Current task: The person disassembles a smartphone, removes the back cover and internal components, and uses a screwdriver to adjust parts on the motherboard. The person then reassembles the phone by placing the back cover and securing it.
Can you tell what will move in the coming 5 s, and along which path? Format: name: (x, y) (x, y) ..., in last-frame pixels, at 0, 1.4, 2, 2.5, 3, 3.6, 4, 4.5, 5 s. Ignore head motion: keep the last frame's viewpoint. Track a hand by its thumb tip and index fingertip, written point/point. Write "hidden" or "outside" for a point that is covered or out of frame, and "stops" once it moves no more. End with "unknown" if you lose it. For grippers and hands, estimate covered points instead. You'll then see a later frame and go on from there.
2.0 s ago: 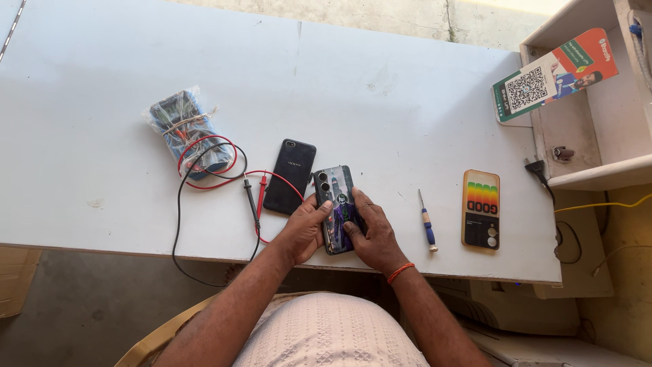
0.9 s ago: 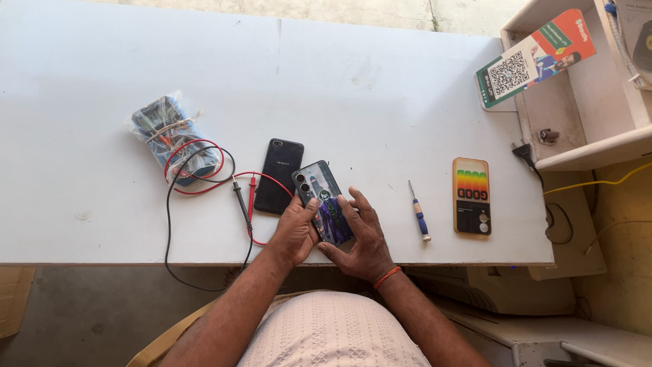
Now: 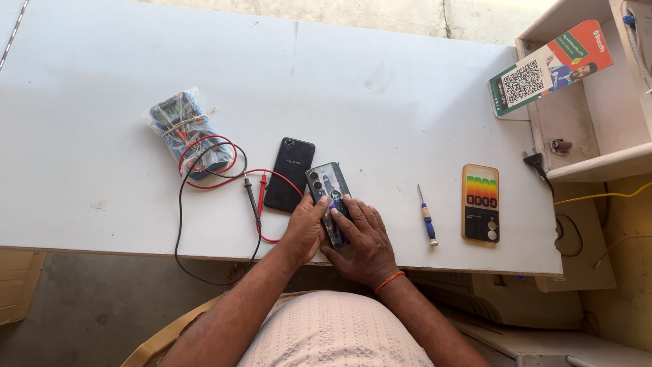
grey display panel with orange flex cable: hidden (357, 197) (339, 211) (339, 213) (337, 210) stops
left hand: (323, 197)/(333, 191) (340, 204)/(332, 192) (332, 204)/(333, 194) (333, 206)/(332, 194) (331, 205)/(328, 196) (330, 205)/(328, 195) (326, 202)/(327, 195) (328, 203)/(331, 195) (329, 209)/(331, 196)
right hand: (324, 248)/(334, 210) (384, 220)/(376, 208) (356, 230)/(360, 205) (356, 232)/(357, 204) (355, 230)/(355, 203) (354, 230)/(353, 202) (354, 231)/(355, 202) (357, 230)/(359, 201) (351, 235)/(364, 204)

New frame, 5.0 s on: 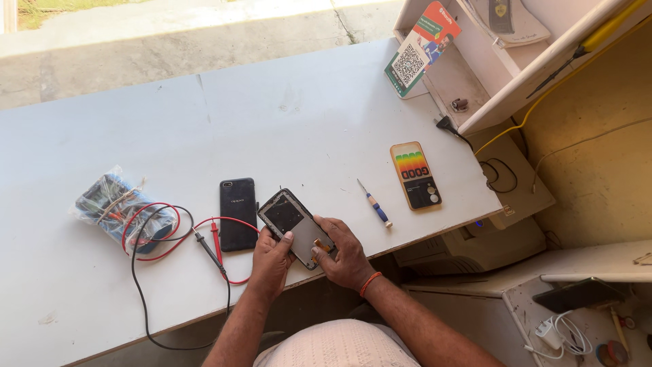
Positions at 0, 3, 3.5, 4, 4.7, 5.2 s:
grey display panel with orange flex cable: (296, 227) (276, 229) (277, 229) (281, 228) (304, 229) (271, 197)
open smartphone with exposed motherboard: hidden hidden hidden hidden (365, 263) (336, 242)
left hand: (289, 233)/(288, 221) (265, 224)/(254, 211) (266, 221)/(257, 209) (271, 218)/(263, 208) (294, 226)/(282, 213) (328, 248)/(315, 231)

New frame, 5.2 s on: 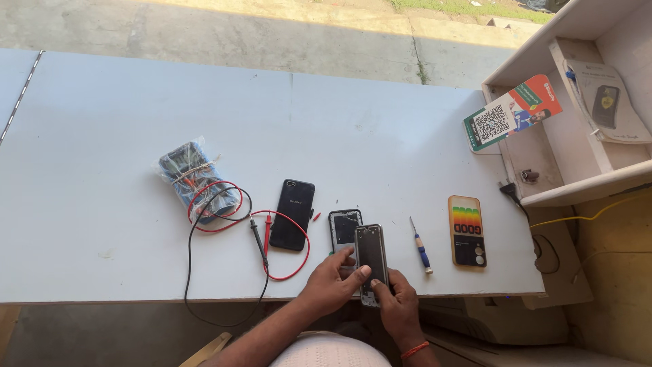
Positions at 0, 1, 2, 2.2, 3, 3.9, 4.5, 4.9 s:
open smartphone with exposed motherboard: (372, 265) (336, 246) (335, 220) (351, 231) (356, 230) (351, 235) stops
left hand: (366, 269)/(355, 248) (336, 239)/(339, 232) (336, 212)/(338, 212) (357, 233)/(353, 222) (357, 249)/(360, 223) (352, 254)/(354, 233) stops
right hand: (375, 281)/(372, 273) (353, 254)/(357, 238) (355, 250)/(360, 221) (365, 238)/(368, 224) (368, 234)/(370, 216) (364, 237)/(366, 221) (363, 233)/(369, 209) (364, 236)/(364, 214)

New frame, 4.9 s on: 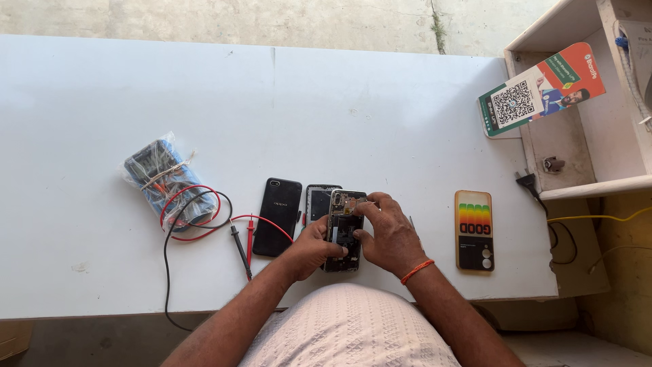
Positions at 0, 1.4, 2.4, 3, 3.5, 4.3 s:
open smartphone with exposed motherboard: (344, 231) (344, 235) (344, 236) (307, 225) (361, 233) (371, 239)
left hand: (345, 252)/(347, 225) (350, 233)/(349, 223) (351, 235)/(349, 222) (315, 223)/(310, 210) (366, 241)/(361, 217) (345, 235)/(340, 201)
right hand: (360, 235)/(359, 212) (356, 240)/(359, 222) (411, 253)/(428, 237) (407, 247)/(412, 249) (415, 242)/(416, 244) (415, 244)/(415, 248)

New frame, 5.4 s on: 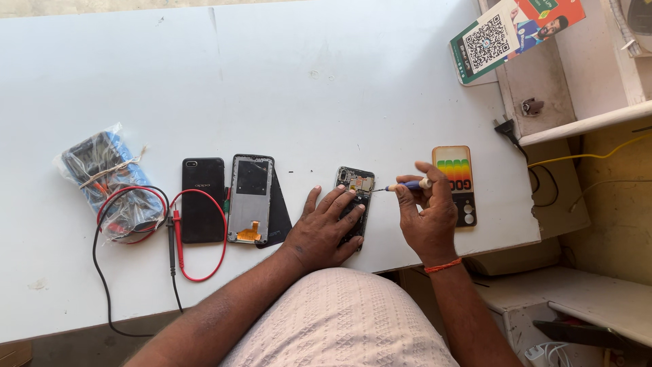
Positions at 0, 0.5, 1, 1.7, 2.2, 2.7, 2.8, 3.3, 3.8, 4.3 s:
open smartphone with exposed motherboard: (349, 209) (351, 210) (351, 210) (351, 210) (350, 204) (350, 181) (350, 182) (349, 205) stops
small blue screwdriver: (404, 186) (392, 175) (393, 171) (393, 172) (380, 170) (382, 166) (383, 165) (385, 160) (381, 172) (384, 166)
left hand: (360, 240)/(360, 206) (362, 242)/(361, 209) (363, 243)/(362, 209) (362, 239)/(362, 207) (362, 232)/(358, 202) (368, 188)/(374, 175) (366, 191)/(373, 177) (360, 237)/(359, 204) stops
right hand: (397, 187)/(415, 165) (384, 177)/(400, 154) (383, 175)/(398, 149) (383, 175)/(399, 149) (377, 177)/(375, 144) (367, 164)/(367, 138) (367, 165)/(370, 137) (381, 162)/(391, 129) (375, 174)/(381, 153) (385, 169)/(391, 137)

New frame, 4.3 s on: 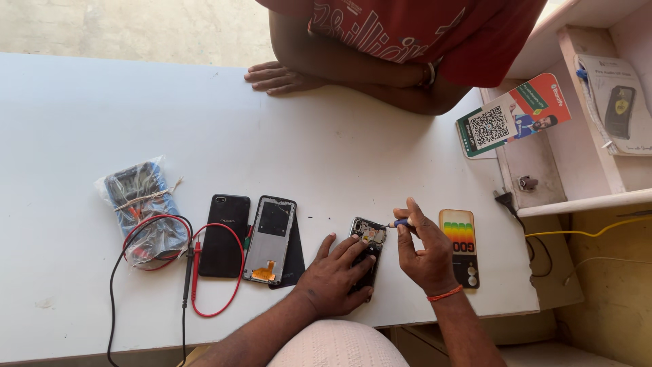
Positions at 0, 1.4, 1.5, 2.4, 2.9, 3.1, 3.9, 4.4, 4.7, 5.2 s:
right hand: (399, 226)/(407, 198) (391, 222)/(387, 217) (393, 215)/(388, 204) (389, 219)/(400, 194) (392, 221)/(406, 191) (392, 221)/(401, 192) (395, 222)/(404, 196) (389, 221)/(402, 195) (393, 219)/(405, 194) (402, 222)/(415, 200)

